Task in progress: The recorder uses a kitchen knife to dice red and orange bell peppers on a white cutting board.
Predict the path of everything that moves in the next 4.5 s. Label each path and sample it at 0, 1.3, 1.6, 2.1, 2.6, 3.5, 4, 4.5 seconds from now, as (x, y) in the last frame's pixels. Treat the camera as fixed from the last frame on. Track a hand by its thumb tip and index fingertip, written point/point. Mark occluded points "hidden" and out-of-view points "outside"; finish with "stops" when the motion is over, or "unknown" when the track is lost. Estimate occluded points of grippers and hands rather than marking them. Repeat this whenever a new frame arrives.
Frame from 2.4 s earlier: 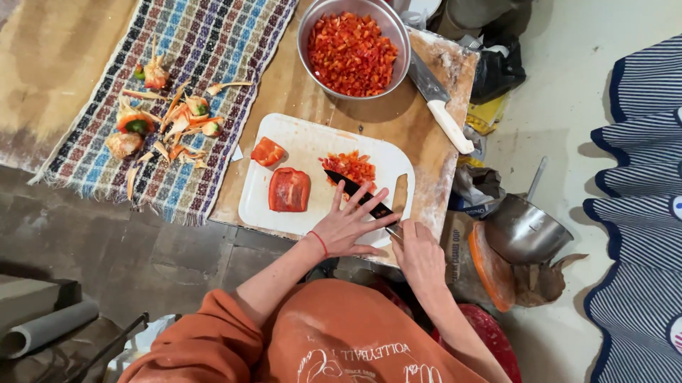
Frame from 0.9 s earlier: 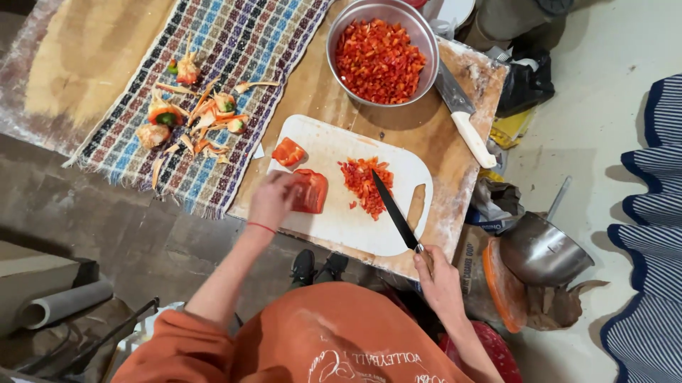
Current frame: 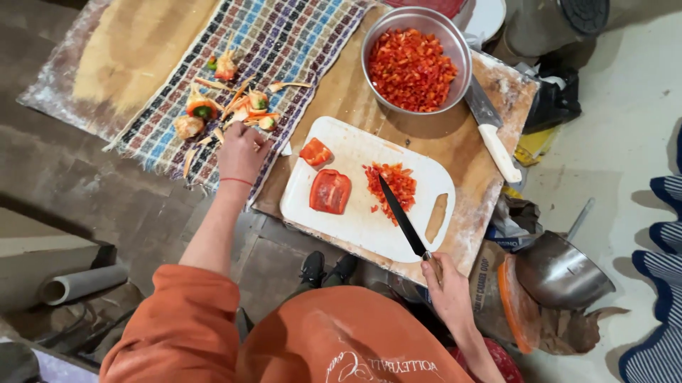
dark-bladed kitchen knife: (409, 230) (409, 235) (412, 238) (415, 235) (410, 234) (406, 239) (398, 241) (390, 234)
small orange-red pepper piece: (315, 152) (352, 181) (363, 209) (361, 217) (361, 217) (371, 209) stops
left hand: (269, 144)/(258, 146) (344, 197)/(348, 191) (346, 227)/(358, 214) (271, 151)/(270, 148) (241, 140)/(233, 129) (355, 226)/(369, 217) stops
right hand: (425, 263)/(433, 256) (424, 267)/(431, 260) (427, 271)/(434, 264) (430, 269)/(436, 263) (426, 266)/(433, 261) (422, 272)/(429, 257) (410, 274)/(418, 271) (399, 266)/(408, 264)

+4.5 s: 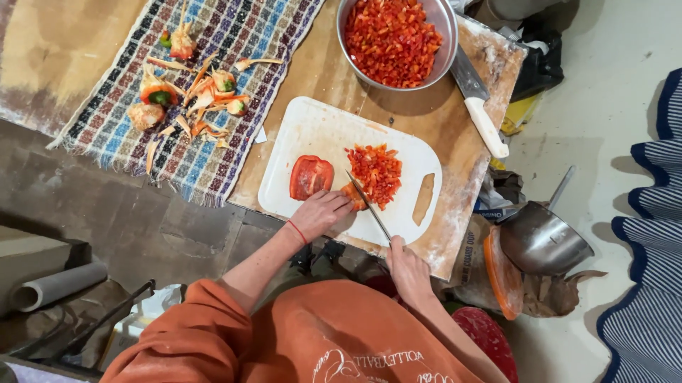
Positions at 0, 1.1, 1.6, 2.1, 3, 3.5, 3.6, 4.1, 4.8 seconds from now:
dark-bladed kitchen knife: (377, 219) (371, 210) (369, 215) (368, 219) (364, 222) (361, 207) (359, 213) (356, 212) (391, 213)
left hand: (338, 214)/(350, 203) (337, 214)/(349, 202) (338, 213)/(349, 203) (338, 214)/(343, 208) (338, 216)/(340, 213) (337, 214)/(341, 210) (336, 214)/(341, 209) (336, 213)/(341, 209) (347, 209)/(361, 189)
right hand: (388, 251)/(397, 248) (383, 246)/(393, 242) (380, 247)/(388, 245) (380, 252)/(390, 248) (375, 254)/(384, 250) (368, 240)/(378, 238) (370, 248)/(381, 244) (365, 243)/(374, 241) (399, 251)/(407, 244)

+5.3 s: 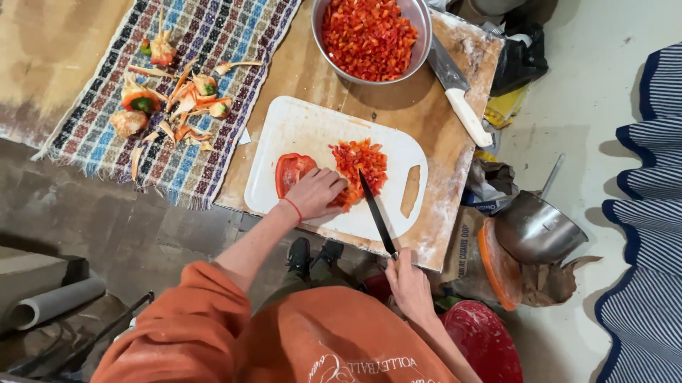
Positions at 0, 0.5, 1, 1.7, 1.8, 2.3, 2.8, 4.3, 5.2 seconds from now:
dark-bladed kitchen knife: (382, 228) (378, 223) (377, 224) (374, 215) (369, 213) (364, 203) (364, 203) (357, 200) (384, 191)
left hand: (343, 211)/(344, 184) (346, 208)/(345, 188) (344, 211)/(342, 196) (342, 210)/(341, 200) (343, 211)/(341, 201) (341, 210)/(339, 203) (342, 209)/(340, 202) (340, 206)/(337, 201) (354, 203)/(347, 187)
right hand: (390, 263)/(401, 258) (387, 260)/(396, 253) (387, 260)/(395, 254) (386, 251)/(395, 245) (383, 244)/(391, 240) (377, 233)/(386, 230) (377, 234)/(386, 230) (368, 234)/(377, 229) (391, 226)/(400, 221)

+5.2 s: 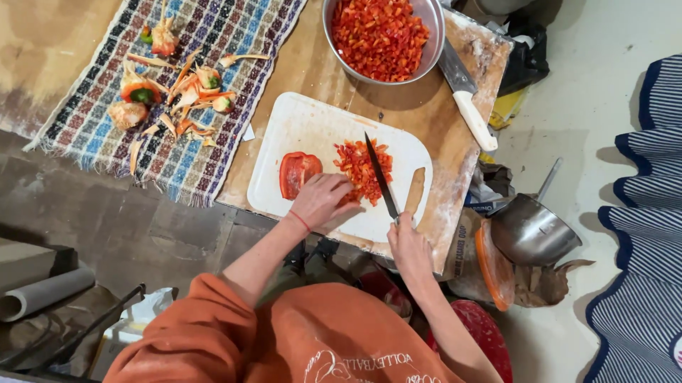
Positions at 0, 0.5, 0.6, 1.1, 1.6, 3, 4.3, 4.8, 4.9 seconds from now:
dark-bladed kitchen knife: (386, 193) (391, 194) (390, 194) (391, 197) (360, 214) (366, 218) (350, 209) stops
left hand: (356, 205)/(349, 189) (356, 175)/(358, 171) (358, 179)/(363, 170) (351, 163)/(351, 156) (325, 190)/(321, 186) (341, 205)/(332, 194) (338, 213)/(336, 209) stops
right hand: (392, 228)/(401, 223) (396, 229)/(408, 223) (397, 230)/(407, 225) (398, 233)/(409, 229) (372, 250)/(381, 244) (373, 252)/(384, 248) (359, 241)/(369, 238) stops

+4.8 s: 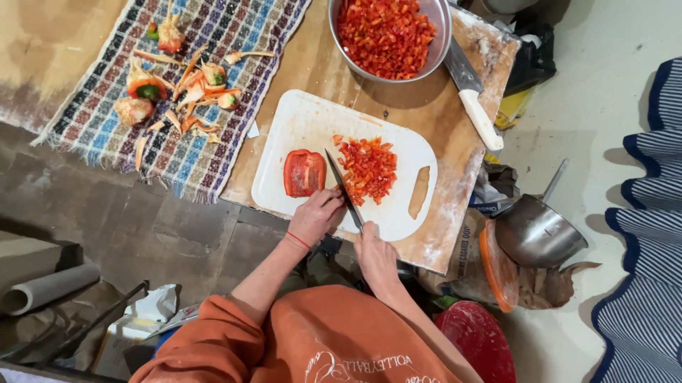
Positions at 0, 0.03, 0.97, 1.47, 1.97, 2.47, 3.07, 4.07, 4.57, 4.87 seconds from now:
dark-bladed kitchen knife: (352, 206) (352, 207) (360, 200) (356, 200) (355, 203) (350, 194) (358, 201) (362, 196) (363, 198) (371, 202)
left hand: (340, 208)/(341, 201) (340, 208)/(341, 201) (347, 199)/(345, 190) (347, 200)/(345, 194) (342, 197)/(341, 194) (339, 198)/(340, 194) (339, 195)/(337, 190) (337, 191)/(343, 176) (283, 185)/(299, 166) (345, 197)/(363, 176)
right hand: (359, 236)/(369, 234) (360, 237)/(370, 235) (370, 234)/(379, 231) (363, 232)/(373, 229) (362, 236)/(372, 232) (356, 228)/(367, 223) (367, 235)/(377, 231) (370, 229)/(380, 224) (369, 228)/(381, 224) (373, 230)/(380, 229)

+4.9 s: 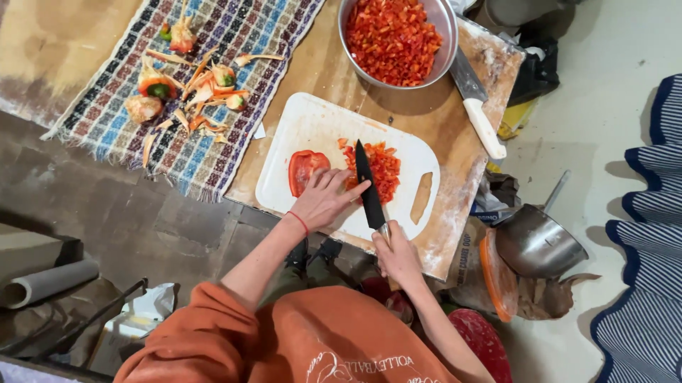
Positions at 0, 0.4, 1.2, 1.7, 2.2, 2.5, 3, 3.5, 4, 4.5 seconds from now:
dark-bladed kitchen knife: (374, 207) (393, 215) (389, 215) (412, 225) (359, 211) (339, 202) (333, 193) (346, 225) (329, 190) (325, 177)
large red pepper piece: (308, 172) (308, 172) (308, 172) (308, 172) (302, 174) (300, 168) (291, 162) (291, 160) (290, 160) (285, 161)
left hand: (349, 202)/(367, 182) (356, 203)/(369, 177) (374, 250)/(400, 217) (346, 202)/(351, 159) (280, 187)/(303, 176) (287, 191)/(306, 180) (283, 189)/(303, 179) (286, 192)/(301, 180) (286, 192)/(300, 180) (290, 197)/(299, 181)
right hand: (376, 235)/(383, 235) (396, 242)/(406, 232) (403, 248)/(413, 234) (425, 262)/(435, 249) (374, 249)/(381, 226) (346, 238)/(354, 226) (338, 225)/(350, 221) (356, 266)/(369, 263) (333, 226)/(345, 224) (328, 209)/(340, 208)

